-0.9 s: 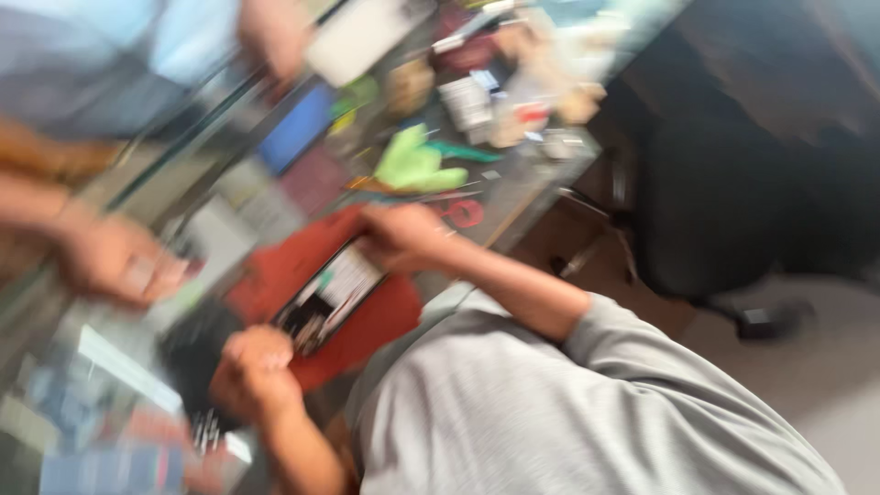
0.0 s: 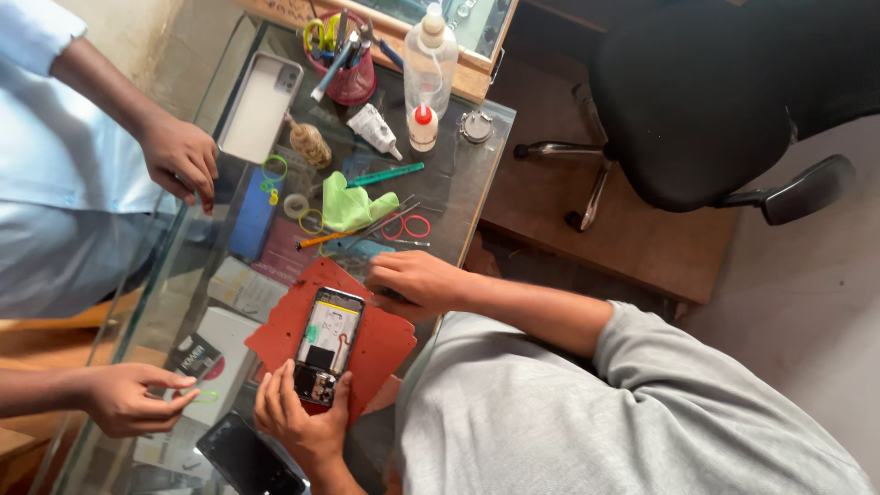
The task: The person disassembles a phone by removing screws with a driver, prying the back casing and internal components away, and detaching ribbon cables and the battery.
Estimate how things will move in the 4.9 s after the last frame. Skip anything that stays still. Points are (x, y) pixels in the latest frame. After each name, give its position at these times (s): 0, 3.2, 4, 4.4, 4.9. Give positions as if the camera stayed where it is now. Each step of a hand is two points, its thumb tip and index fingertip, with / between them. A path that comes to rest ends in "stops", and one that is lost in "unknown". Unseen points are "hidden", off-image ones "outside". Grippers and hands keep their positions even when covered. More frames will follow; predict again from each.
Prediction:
opened smartphone with exposed battery: (327, 346) hidden hidden outside outside
left hand: (349, 373)/(290, 363) (96, 80)/outside (249, 36)/outside (559, 158)/(550, 155) (585, 407)/(576, 442)
right hand: (371, 302)/(373, 288) outside (430, 130)/(438, 140) (553, 244)/(554, 243) (633, 313)/(632, 315)

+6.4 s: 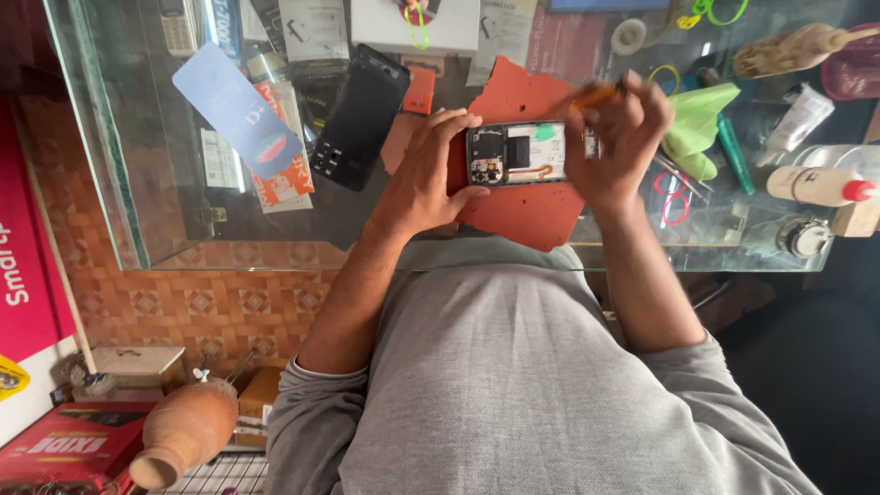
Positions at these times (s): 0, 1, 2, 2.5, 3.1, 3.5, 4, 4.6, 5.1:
opened smartphone with exposed battery: (529, 153) (516, 145) (519, 150) (520, 153) (523, 148) (526, 179) (533, 147) (539, 156) (539, 156)
orange precision screwdriver: (591, 96) (515, 178) (528, 163) (523, 164) (572, 153) (556, 176) (561, 144) (546, 153) (528, 154)
left hand: (488, 194)/(471, 117) (493, 193)/(466, 114) (491, 191)/(471, 115) (491, 192)/(472, 118) (497, 179)/(492, 173) (501, 205)/(495, 196) (497, 181)/(486, 165) (396, 144)/(381, 138) (364, 131)/(357, 123)
right hand: (570, 109)/(620, 79) (506, 175)/(526, 167) (510, 178)/(540, 159) (514, 178)/(538, 165) (559, 167)/(609, 140) (551, 195)/(595, 162) (549, 158)/(602, 122) (532, 163)/(571, 151) (509, 162)/(533, 157)

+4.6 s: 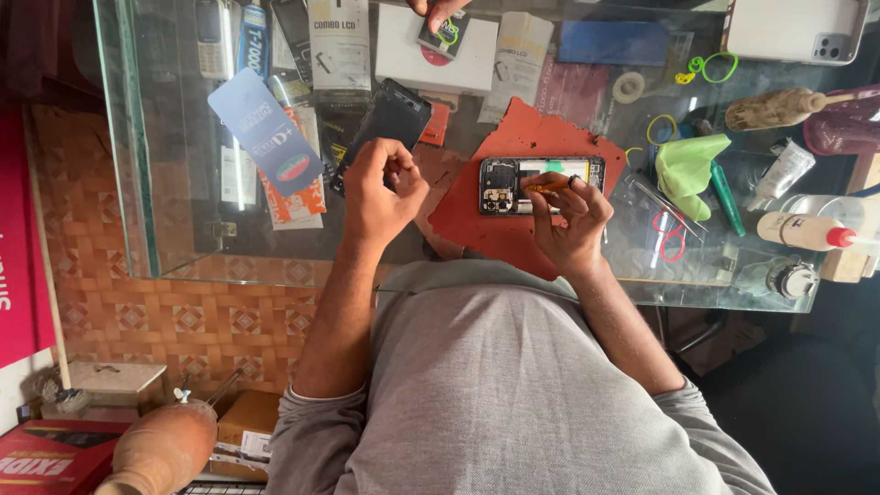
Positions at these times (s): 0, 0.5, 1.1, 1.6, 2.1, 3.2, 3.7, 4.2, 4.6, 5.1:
orange precision screwdriver: (547, 186) (531, 185) (543, 175) (535, 181) (526, 191) (557, 151) (541, 154) (534, 146) (527, 158) (537, 158)
black phone back panel: (386, 131) (382, 140) (401, 151) stops
left hand: (415, 169)/(403, 162) (387, 156)/(383, 148) (444, 176)/(438, 155) (507, 216)/(501, 189) (507, 215)/(499, 194) (444, 176)/(446, 165) (402, 167)/(400, 154) (489, 216)/(472, 162) (508, 219)/(505, 174) (508, 219)/(506, 175)
right hand: (534, 194)/(570, 182) (514, 191)/(538, 184) (522, 188)/(557, 173) (525, 194)/(552, 172) (528, 193)/(546, 173) (537, 164)/(588, 143) (529, 159)/(560, 146) (508, 163)/(534, 143) (529, 164)/(545, 143) (531, 162)/(549, 133)

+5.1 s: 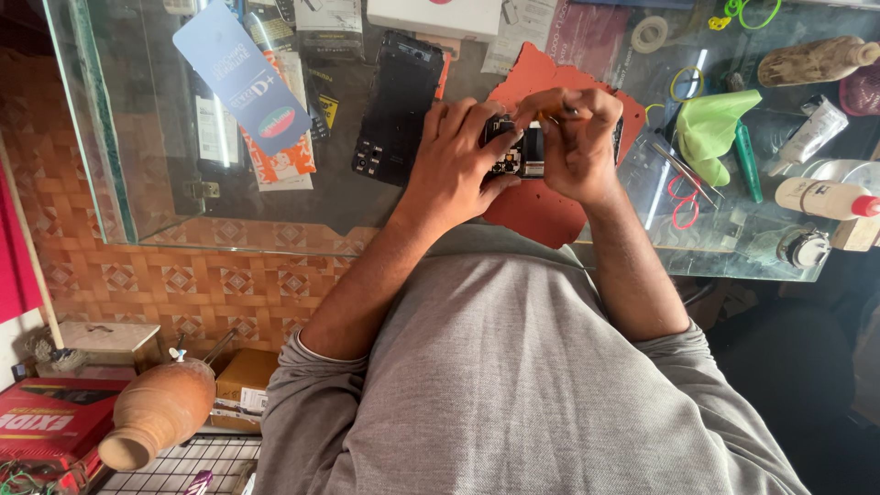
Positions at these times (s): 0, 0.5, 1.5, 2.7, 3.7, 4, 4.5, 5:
orange precision screwdriver: (553, 115) (583, 103) (547, 99) (526, 103) (577, 89) (614, 97) (544, 98) (511, 99)
left hand: (515, 182)/(515, 133) (516, 127)/(510, 116) (366, 126)/(356, 113) (502, 186)/(493, 118) (500, 122)/(494, 117) (497, 109)/(496, 106) (425, 115)/(412, 98) (381, 121)/(376, 106)
right hand: (544, 119)/(570, 86) (562, 115)/(612, 77) (530, 112)/(575, 87) (519, 110)/(546, 83) (560, 102)/(613, 74) (590, 105)/(661, 80) (528, 113)/(576, 85) (497, 109)/(517, 106)

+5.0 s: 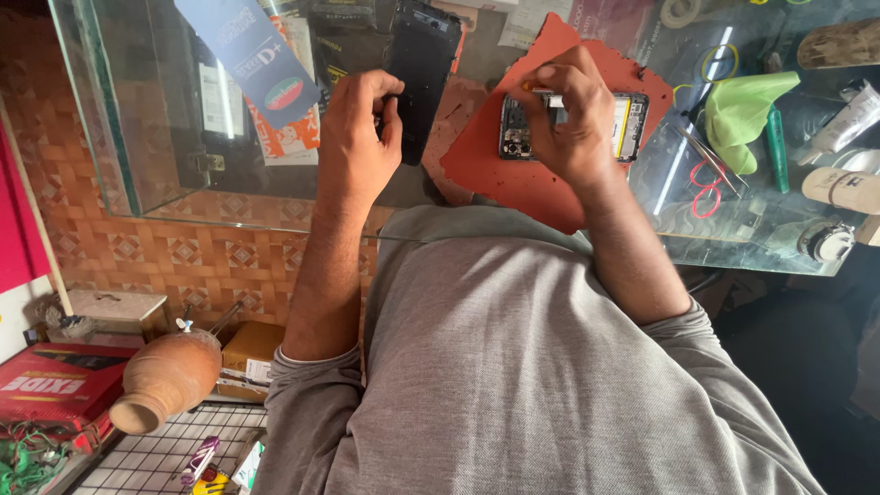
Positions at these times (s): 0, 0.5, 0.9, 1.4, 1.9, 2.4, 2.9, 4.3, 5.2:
orange precision screwdriver: (533, 84) (495, 165) (492, 147) (572, 82) (531, 100) (525, 102) (533, 91) (633, 99) (559, 126)
left hand: (393, 102)/(388, 86) (503, 169)/(504, 108) (485, 140)/(497, 91) (520, 180)/(495, 70) (518, 172)/(489, 67) (519, 175)/(496, 71) (524, 178)/(494, 66) (511, 104)/(503, 97) (452, 93)/(440, 74)
right hand: (517, 94)/(540, 92) (517, 117)/(508, 98) (508, 149)/(493, 124) (552, 96)/(619, 68) (526, 106)/(549, 95) (532, 102)/(552, 80) (537, 91)/(559, 67) (603, 113)/(684, 73) (543, 134)/(600, 110)

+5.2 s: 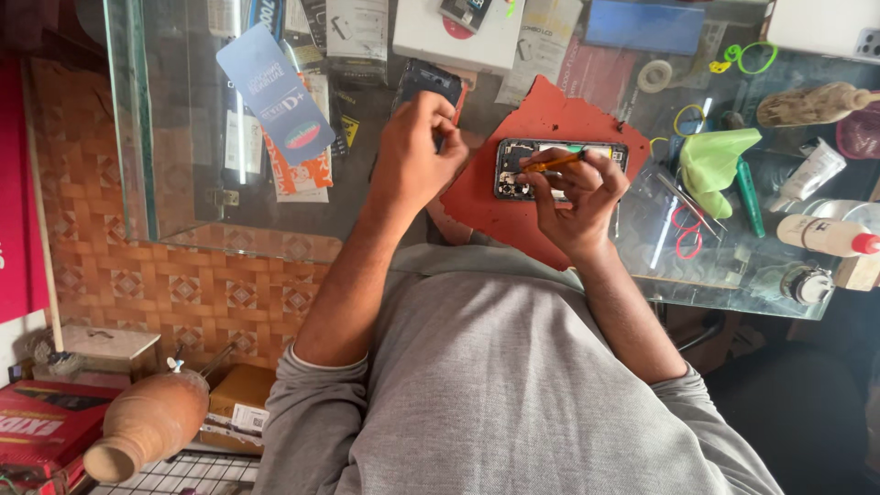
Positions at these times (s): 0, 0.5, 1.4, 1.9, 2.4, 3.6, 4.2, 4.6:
orange precision screwdriver: (550, 164) (539, 172) (549, 188) (530, 194) (528, 184) (532, 182) (587, 173) (679, 183)
left hand: (456, 136)/(447, 119) (404, 143)/(404, 119) (516, 206)/(503, 126) (521, 204)/(501, 128) (520, 202)/(501, 127) (517, 193)/(509, 124) (509, 196)/(506, 182) (518, 182)/(512, 181)
right hand: (537, 172)/(585, 150) (524, 185)/(565, 164) (531, 198)/(574, 189) (517, 191)/(540, 182) (509, 198)/(529, 181) (517, 191)/(539, 170) (571, 185)/(617, 162) (654, 184)/(721, 177)

